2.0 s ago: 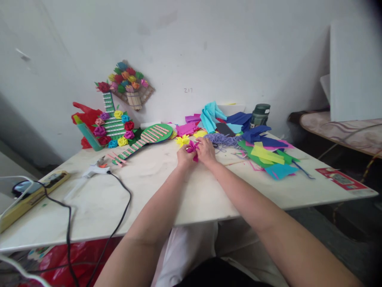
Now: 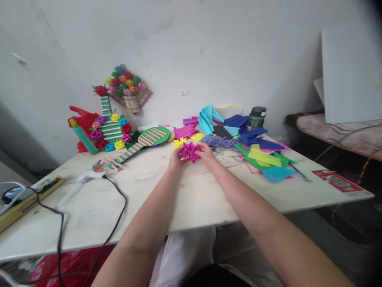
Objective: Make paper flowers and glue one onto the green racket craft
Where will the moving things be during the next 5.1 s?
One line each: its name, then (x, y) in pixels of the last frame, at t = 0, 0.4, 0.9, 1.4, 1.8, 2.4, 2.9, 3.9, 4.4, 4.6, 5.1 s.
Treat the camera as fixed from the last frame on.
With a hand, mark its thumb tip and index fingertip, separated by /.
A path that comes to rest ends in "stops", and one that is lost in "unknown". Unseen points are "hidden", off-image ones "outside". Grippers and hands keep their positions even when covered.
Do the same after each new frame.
magenta paper flower: (190, 151) (191, 151) (191, 151) (190, 153) (188, 152) (188, 154) (183, 159) (184, 163) stops
green racket craft with pink sticks: (143, 142) (143, 142) (143, 142) (143, 142) (143, 142) (143, 142) (142, 143) (201, 128) (217, 133) (223, 133) (230, 135)
left hand: (182, 148)/(185, 147) (183, 151)/(186, 149) (186, 154)/(188, 150) (189, 156)/(186, 150) (185, 154)/(184, 150) (155, 149)/(155, 149) (129, 151)/(132, 150) (173, 131)/(175, 132) (190, 139)/(192, 140) (187, 148)/(185, 146) (179, 160)/(175, 157)
right hand: (194, 152)/(196, 144) (196, 150)/(196, 145) (195, 151)/(194, 145) (195, 154)/(190, 146) (193, 156)/(190, 142) (191, 155)/(193, 145) (186, 157)/(188, 148) (196, 139)/(193, 139) (203, 135)/(202, 137) (208, 133)/(208, 136) (211, 134)/(211, 138)

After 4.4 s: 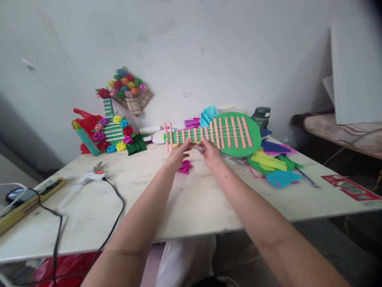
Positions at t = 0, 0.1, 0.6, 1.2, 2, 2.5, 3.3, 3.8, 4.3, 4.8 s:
magenta paper flower: (184, 167) (184, 167) (181, 166) (172, 150) (175, 151) (166, 148) (149, 156) stops
green racket craft with pink sticks: (217, 136) (224, 135) (231, 138) (219, 137) (214, 138) (219, 139) (214, 138) (209, 137) (188, 120) (187, 121)
left hand: (189, 141)/(191, 143) (187, 151)/(185, 149) (179, 162)/(175, 160) (167, 149)/(164, 150) (169, 149)/(167, 151) (156, 149)/(154, 151) (172, 152)/(176, 150) (169, 150)/(170, 148) (159, 149)/(158, 147) (160, 150)/(159, 148)
right hand: (203, 137)/(203, 139) (208, 135)/(208, 138) (211, 136)/(212, 140) (204, 143)/(206, 145) (201, 146)/(204, 147) (203, 144)/(206, 146) (203, 144)/(205, 145) (202, 140)/(201, 141) (186, 152)/(189, 152) (183, 149)/(183, 149)

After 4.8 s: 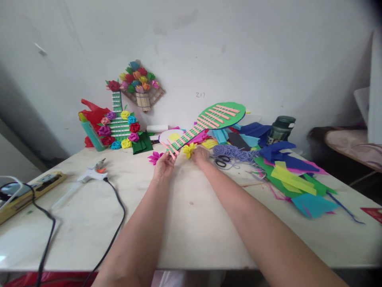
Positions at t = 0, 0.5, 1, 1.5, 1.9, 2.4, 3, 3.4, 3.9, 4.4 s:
yellow paper flower: (189, 150) (200, 151) (203, 144) (190, 152) (188, 155) (187, 157) (187, 155) (187, 156) (187, 157) (188, 159)
green racket craft with pink sticks: (205, 124) (199, 120) (226, 149) stops
left hand: (169, 153)/(168, 151) (170, 153)/(169, 150) (185, 160)/(188, 156) (186, 161)/(187, 156) (184, 161)/(186, 158) (178, 152)/(186, 154) (179, 163)/(184, 154) (179, 163)/(184, 153) (183, 166)/(184, 153) (185, 168)/(185, 152)
right hand: (193, 153)/(193, 153) (203, 159)/(203, 159) (207, 151)/(204, 151) (195, 158)/(196, 162) (194, 162)/(195, 166) (194, 164)/(194, 166) (194, 164)/(194, 165) (194, 164)/(193, 165) (193, 166)/(193, 166) (203, 162)/(201, 160)

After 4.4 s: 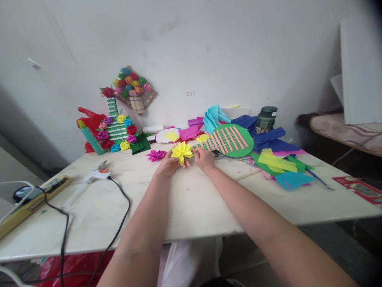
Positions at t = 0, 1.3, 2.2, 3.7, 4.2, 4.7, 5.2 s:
right hand: (196, 154)/(194, 153) (191, 150)/(191, 148) (193, 154)/(192, 152) (191, 154)/(190, 146) (189, 154)/(189, 152) stops

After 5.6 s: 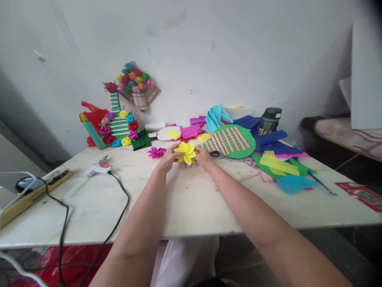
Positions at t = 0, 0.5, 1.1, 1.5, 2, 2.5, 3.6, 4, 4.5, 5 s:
right hand: (190, 155)/(187, 153) (190, 155)/(188, 152) (192, 154)/(187, 151) (190, 155)/(186, 153) (191, 155)/(188, 157) (190, 154)/(188, 154) (191, 154)/(186, 149) (190, 155)/(185, 152) (193, 148)/(189, 145) (190, 153)/(188, 150)

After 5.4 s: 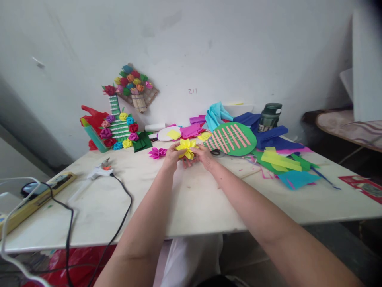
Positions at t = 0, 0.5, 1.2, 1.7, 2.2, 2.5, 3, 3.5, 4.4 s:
yellow paper flower: (186, 148) (189, 149) (189, 150) (189, 154) (189, 153) (189, 153) (188, 153) (187, 154) (170, 143)
left hand: (188, 151)/(185, 144) (183, 148)/(183, 142) (181, 151)/(183, 142) (188, 152)/(185, 147) (188, 151)/(184, 150) (187, 151)/(184, 151) (182, 146)/(179, 140) (188, 154)/(183, 144) (167, 145)/(166, 142)
right hand: (190, 149)/(188, 148) (192, 150)/(191, 148) (192, 151)/(190, 150) (191, 154)/(189, 151) (189, 155)/(189, 151) (190, 154)/(190, 151) (190, 153)/(191, 149) (189, 155)/(189, 146) (193, 153)/(194, 157)

